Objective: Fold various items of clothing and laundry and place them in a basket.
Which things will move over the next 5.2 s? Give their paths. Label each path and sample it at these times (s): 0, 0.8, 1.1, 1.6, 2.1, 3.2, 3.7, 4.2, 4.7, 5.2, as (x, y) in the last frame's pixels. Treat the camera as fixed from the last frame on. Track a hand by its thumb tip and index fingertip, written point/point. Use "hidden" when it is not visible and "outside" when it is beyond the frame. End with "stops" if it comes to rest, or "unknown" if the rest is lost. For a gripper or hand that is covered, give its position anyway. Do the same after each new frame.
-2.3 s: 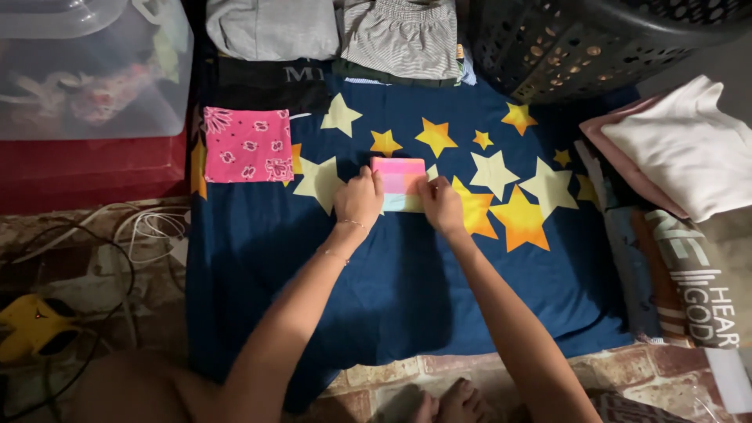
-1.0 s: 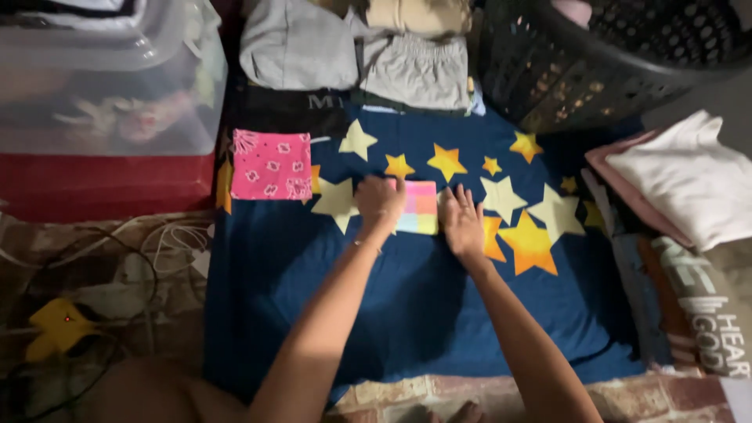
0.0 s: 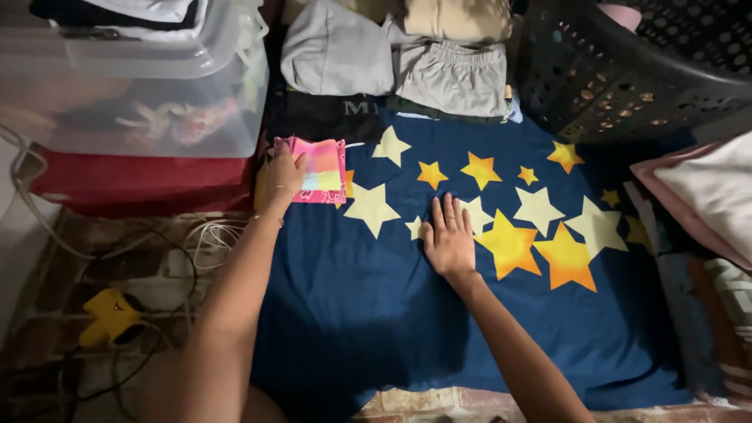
black plastic laundry basket: (640, 65) (640, 65) (640, 65) (681, 58) (675, 73) (626, 73) (690, 63) outside stops
black T-shirt with red logo: hidden hidden hidden hidden (544, 103) (527, 108) (649, 87) (583, 125) (517, 202) (490, 198)
left hand: (306, 150)/(280, 132) (329, 166)/(318, 135) (337, 185)/(327, 154) (386, 211)/(378, 181) (499, 175)/(539, 150) (515, 179)/(533, 162) (527, 175)/(556, 127) (497, 168)/(501, 155) (406, 315)/(423, 302) (325, 229)/(344, 214)
right hand: (425, 223)/(436, 196) (422, 220)/(435, 194) (420, 220)/(432, 194) (627, 92)/(686, 33) (548, 182)/(558, 153) (525, 122)/(531, 105) outside (494, 214)/(483, 183) (533, 206)/(492, 211) (539, 234)/(535, 221)

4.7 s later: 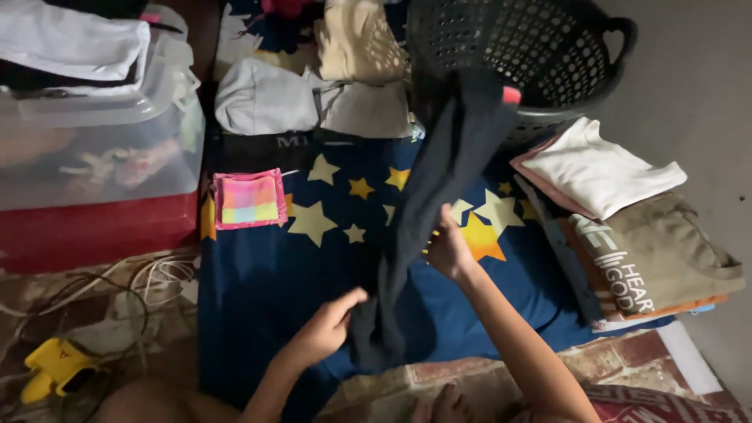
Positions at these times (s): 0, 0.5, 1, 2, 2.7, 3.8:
black T-shirt with red logo: (429, 200) (412, 203) (386, 254) (384, 266) (384, 179) (379, 36)
left hand: (357, 314)/(370, 299) (275, 253)/(291, 237) (380, 265)/(372, 248) (378, 233)/(369, 229) (276, 77)/(249, 41) unknown
right hand: (448, 205)/(420, 216) (461, 229)/(456, 220) (373, 329)/(375, 324) (448, 226)/(448, 226) (522, 78)/(495, 53) outside

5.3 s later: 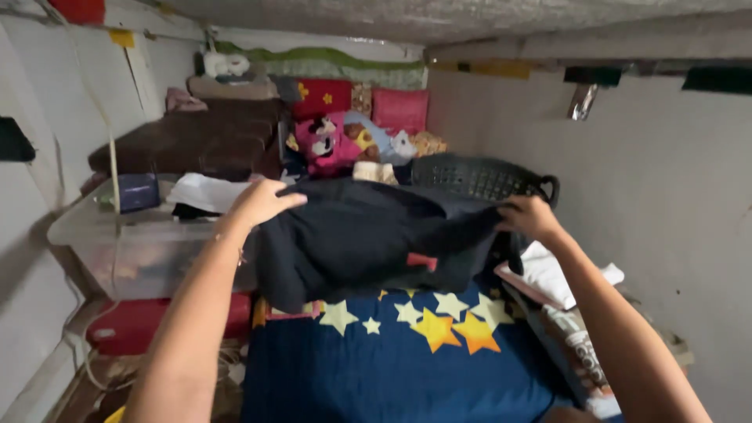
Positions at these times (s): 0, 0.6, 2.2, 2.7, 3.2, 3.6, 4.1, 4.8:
black T-shirt with red logo: (376, 241) (409, 248) (399, 285) (413, 203) (392, 317) (388, 329) (378, 306) (379, 304)
left hand: (298, 208)/(286, 200) (380, 228)/(376, 170) (271, 210)/(273, 207) (261, 179)/(258, 158) (244, 356)/(260, 343) (238, 378)/(257, 367) (259, 309)/(259, 312) (246, 307)/(242, 312)
right hand: (506, 208)/(501, 204) (453, 175)/(464, 174) (545, 243)/(556, 238) (591, 231)/(589, 228) (549, 392)/(544, 383) (557, 416)/(554, 407) (502, 323)/(507, 327) (529, 332)/(535, 331)

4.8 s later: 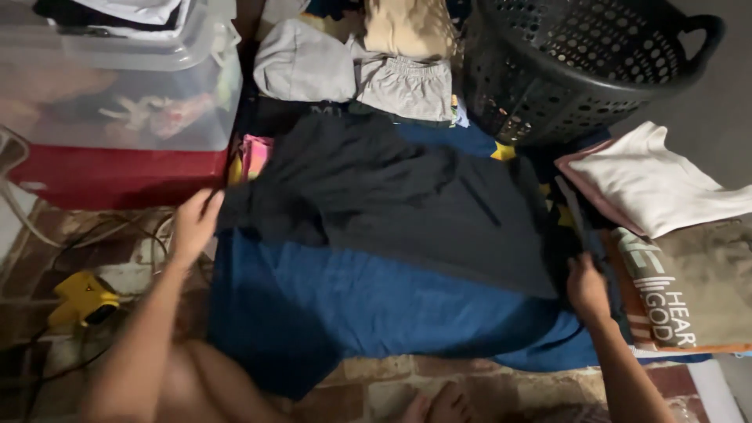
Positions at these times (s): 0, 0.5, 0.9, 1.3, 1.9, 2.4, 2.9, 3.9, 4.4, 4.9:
black T-shirt with red logo: (394, 206) (400, 222) (388, 222) (409, 220) (397, 219) (395, 225) (399, 228) (402, 235) (404, 224) (407, 230)
left hand: (221, 197)/(219, 200) (228, 232)/(223, 226) (254, 245)/(268, 232) (269, 183)/(270, 190) (266, 205)/(259, 205) (242, 221)/(231, 219) (253, 232)/(238, 238) (234, 249)/(231, 243) (269, 218)/(253, 227) (266, 213)/(256, 219)
right hand: (573, 258)/(579, 257) (574, 269)/(588, 272) (479, 279)/(478, 269) (365, 225)/(369, 188) (529, 255)/(552, 244) (557, 273)/(578, 273) (537, 254)/(549, 250) (378, 202)/(385, 212) (413, 211)/(414, 213) (449, 245)/(449, 243)

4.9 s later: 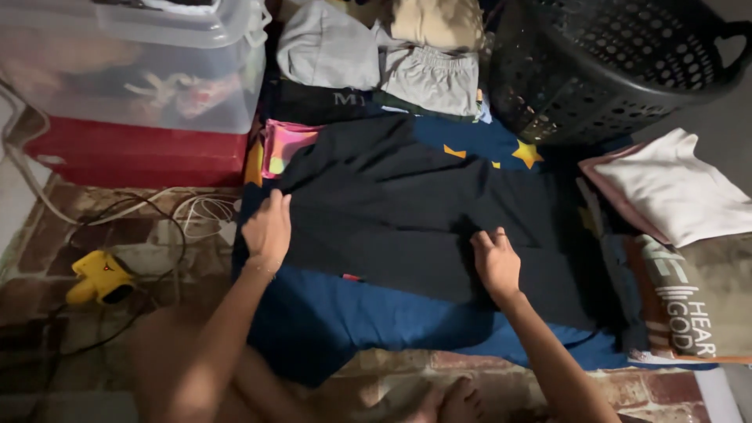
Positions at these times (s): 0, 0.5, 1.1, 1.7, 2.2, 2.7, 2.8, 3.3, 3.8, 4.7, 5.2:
left hand: (291, 198)/(280, 203) (311, 188)/(305, 185) (295, 209)/(276, 214) (293, 215)/(276, 208) (291, 212)/(280, 203) (321, 183)/(314, 170) (317, 182)/(314, 173) (337, 166)/(323, 168) (325, 173)/(321, 171) (308, 203)/(292, 216) (302, 207)/(295, 214)
right hand: (475, 241)/(475, 239) (398, 197)/(403, 191) (371, 178)/(382, 184) (348, 138)/(354, 148) (385, 182)/(401, 196) (381, 193)/(384, 184) (384, 192)/(385, 185) (383, 194)/(386, 200) (394, 205)/(393, 196) (395, 214)/(393, 236) (387, 221)/(391, 229)

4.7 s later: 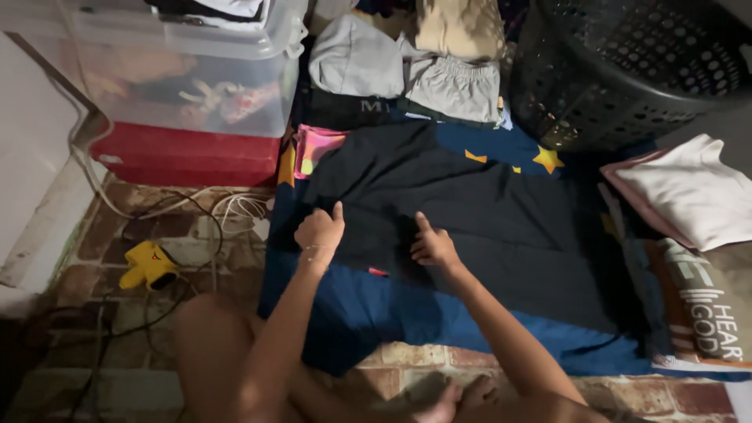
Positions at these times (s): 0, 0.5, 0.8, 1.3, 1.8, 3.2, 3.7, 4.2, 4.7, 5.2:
black T-shirt with red logo: (458, 223) (458, 225) (461, 223) (456, 224) (450, 233) (435, 235) (452, 229) (448, 235) (457, 225) (470, 246)
left hand: (336, 204)/(320, 216) (331, 207)/(324, 214) (326, 209)/(321, 213) (374, 234)/(370, 210) (360, 153)/(357, 148) (352, 148)/(343, 140) (363, 131)/(372, 126) (386, 150)/(378, 153) (384, 139)/(382, 136) (369, 211)/(368, 203)
right hand: (419, 216)/(416, 237) (411, 222)/(415, 231) (398, 241)/(419, 231) (399, 255)/(396, 229) (588, 223)/(599, 222) (602, 182)/(587, 189) (602, 219)/(614, 211) (574, 237)/(584, 226) (622, 232)/(611, 227) (621, 265)/(624, 264)

